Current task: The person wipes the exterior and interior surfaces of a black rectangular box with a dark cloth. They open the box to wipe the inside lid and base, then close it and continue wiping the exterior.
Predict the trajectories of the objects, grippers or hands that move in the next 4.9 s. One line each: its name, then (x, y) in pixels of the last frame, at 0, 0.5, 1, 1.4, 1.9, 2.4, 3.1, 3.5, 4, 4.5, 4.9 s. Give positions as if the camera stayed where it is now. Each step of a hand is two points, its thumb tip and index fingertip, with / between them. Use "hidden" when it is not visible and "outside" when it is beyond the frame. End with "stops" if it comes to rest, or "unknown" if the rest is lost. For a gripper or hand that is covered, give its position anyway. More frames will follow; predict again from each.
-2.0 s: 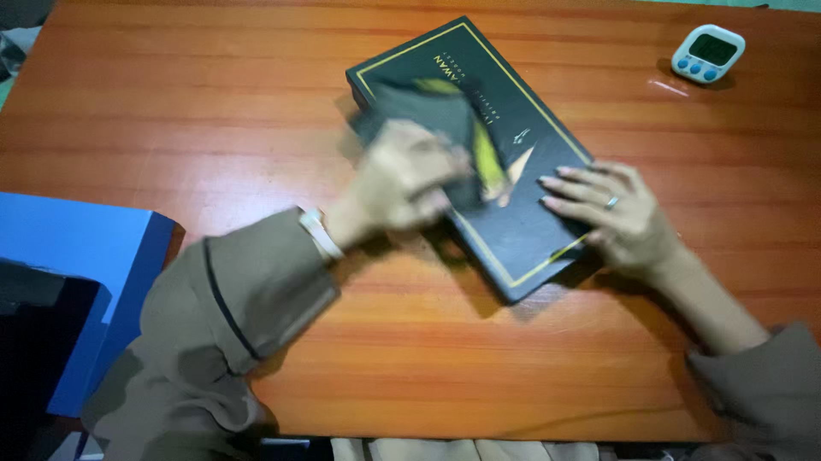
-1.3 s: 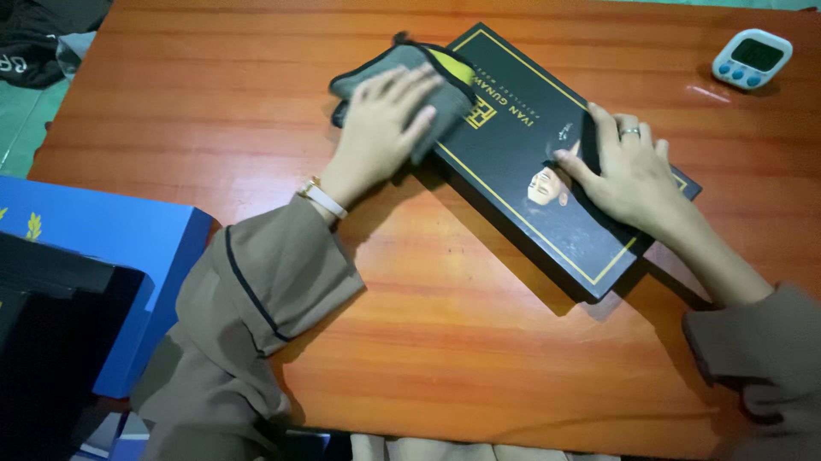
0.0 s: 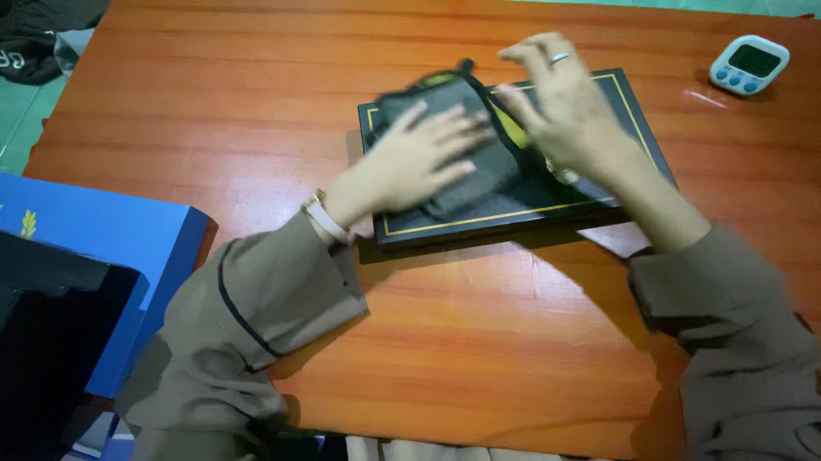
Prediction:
black box with gold trim: (513, 156) (517, 163) (566, 197) (586, 206) (589, 205) (583, 204) (594, 204) stops
dark grey and yellow cloth: (452, 143) (427, 149) (645, 132) (628, 160) (645, 105) (536, 228) (663, 156) (540, 234) (648, 103) (497, 252) (698, 131)
left hand: (470, 171)/(488, 130) (338, 74)/(381, 88) (448, 165)/(476, 123) (449, 272)/(485, 160) (447, 283)/(484, 174) (445, 278)/(484, 188) (432, 170)/(433, 121) stops
right hand: (502, 95)/(511, 56) (406, 181)/(394, 119) (615, 145)/(647, 97) (585, 185)/(595, 123) (586, 113)/(618, 53) (500, 284)/(479, 203) (611, 172)/(629, 104) (512, 292)/(483, 216) (596, 108)/(623, 49) (469, 310)/(427, 248) (664, 136)/(680, 84)

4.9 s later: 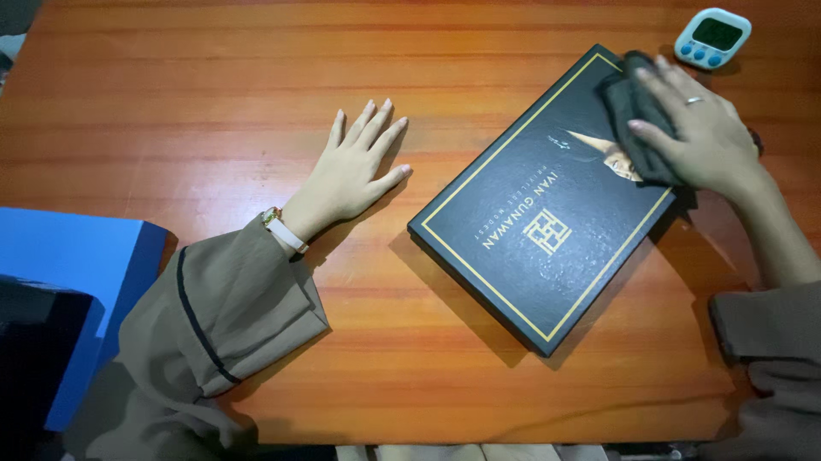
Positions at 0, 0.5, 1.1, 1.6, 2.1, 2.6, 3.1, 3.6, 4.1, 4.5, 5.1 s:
dark grey and yellow cloth: (667, 122) (530, 274) (627, 163) (659, 147) (548, 241) (664, 139) (495, 263) (608, 93) (470, 222) (606, 99) (497, 194)
right hand: (634, 127)/(648, 75) (492, 341)/(461, 264) (587, 179)/(582, 120) (621, 155)/(632, 104) (514, 290)/(491, 220) (637, 147)/(653, 96) (476, 332)/(435, 263) (567, 92)/(584, 45) (435, 272)/(405, 208) (559, 104)/(564, 49) (461, 238)/(441, 176)

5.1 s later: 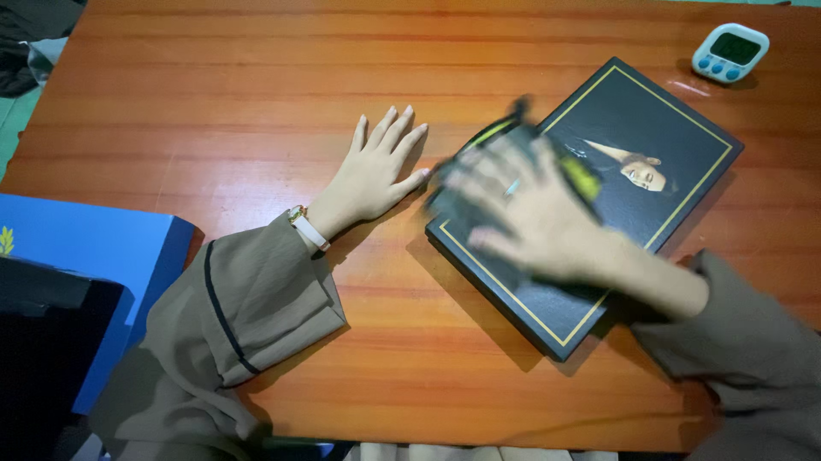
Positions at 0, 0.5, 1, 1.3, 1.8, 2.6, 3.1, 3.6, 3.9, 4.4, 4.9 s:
dark grey and yellow cloth: (513, 195) (571, 128) (518, 204) (590, 199) (629, 176) (674, 141) (538, 262) (675, 137) (651, 161) (547, 235) (600, 102)
right hand: (477, 238)/(458, 177) (536, 155)/(528, 103) (486, 250)/(471, 183) (558, 235)/(544, 175) (584, 199)/(591, 140) (647, 152)/(658, 100) (518, 320)/(487, 250) (649, 148)/(652, 96) (606, 185)/(613, 121) (535, 286)/(499, 230) (549, 118)/(556, 66)

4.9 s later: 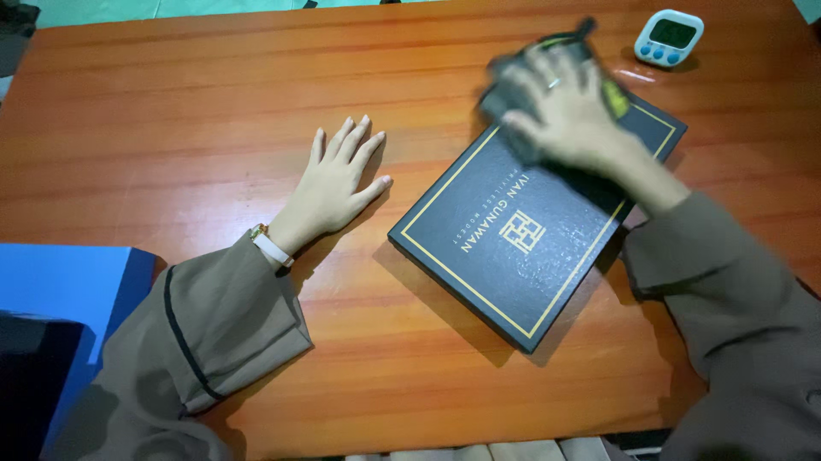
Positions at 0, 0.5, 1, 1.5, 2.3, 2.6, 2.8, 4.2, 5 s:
black box with gold trim: (541, 197) (541, 197) (541, 197) (523, 195) (520, 163) (534, 174) (539, 174) (497, 202) (500, 201)
dark grey and yellow cloth: (554, 100) (457, 221) (640, 128) (702, 112) (578, 16) (551, 79) (519, 137) (461, 256) (553, 127)
left hand: (387, 182)/(377, 133) (386, 182)/(378, 136) (476, 333)/(507, 267) (456, 326)/(485, 257) (427, 258)/(435, 141) (440, 263)/(437, 179) (439, 268)/(441, 188) (399, 177)/(423, 161) (397, 176)/(421, 155)
right hand: (508, 118)/(511, 67) (449, 275)/(405, 227) (631, 129)/(645, 82) (697, 87)/(708, 64) outside (517, 86)/(526, 46) (487, 160)/(482, 105) (460, 306)/(419, 239) (519, 153)/(511, 98)

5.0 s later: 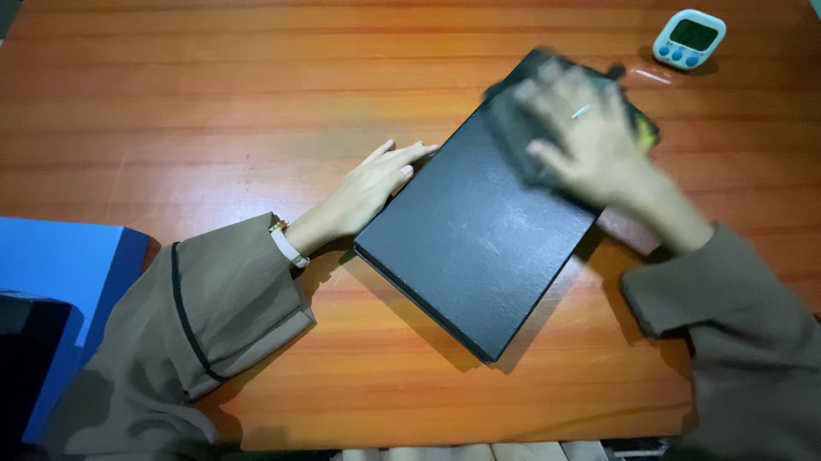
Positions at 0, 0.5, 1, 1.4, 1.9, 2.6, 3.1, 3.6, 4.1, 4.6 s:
dark grey and yellow cloth: (568, 125) (477, 215) (568, 106) (456, 261) (585, 119) (449, 254) (562, 98) (468, 205) (506, 147) (539, 132)
left hand: (405, 168)/(431, 147) (410, 172)/(432, 155) (413, 172)/(436, 157) (413, 190)/(432, 155) (412, 181)/(439, 156) (413, 194)/(432, 157) (417, 181)/(434, 151) (390, 163)/(395, 125) stops
right hand: (532, 151)/(527, 93) (466, 276)/(430, 223) (520, 127)/(534, 52) (429, 330)/(380, 262) (546, 137)/(540, 78) (415, 312)/(374, 247) (519, 109)/(521, 53) (432, 249)/(407, 183) (471, 177)/(452, 118) (493, 146)/(494, 86)

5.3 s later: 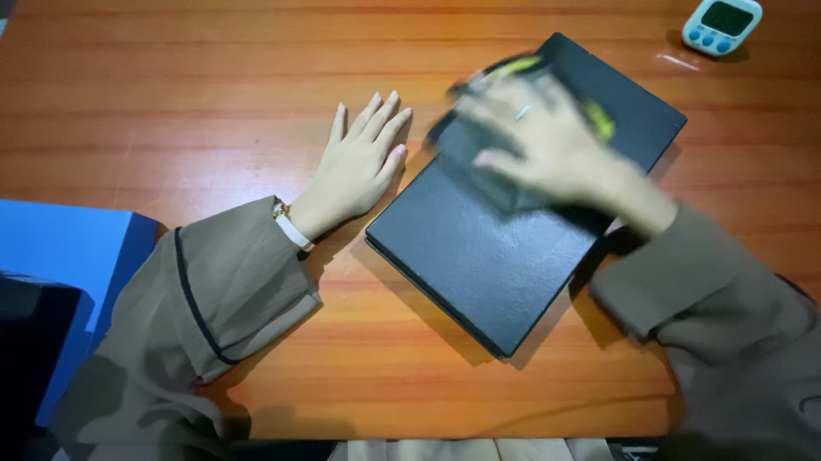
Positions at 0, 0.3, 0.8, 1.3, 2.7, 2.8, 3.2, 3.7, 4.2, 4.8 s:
dark grey and yellow cloth: (520, 136) (582, 91) (440, 251) (597, 89) (502, 263) (495, 276) (599, 113) (473, 204) (561, 90) (639, 133)
right hand: (485, 163)/(466, 105) (545, 95)/(550, 39) (413, 312)/(370, 273) (570, 83)/(574, 40) (466, 333)/(434, 251) (463, 356)/(420, 276) (551, 128)/(554, 68) (432, 259)/(405, 190) (516, 102)/(513, 59) (648, 118)/(646, 82)

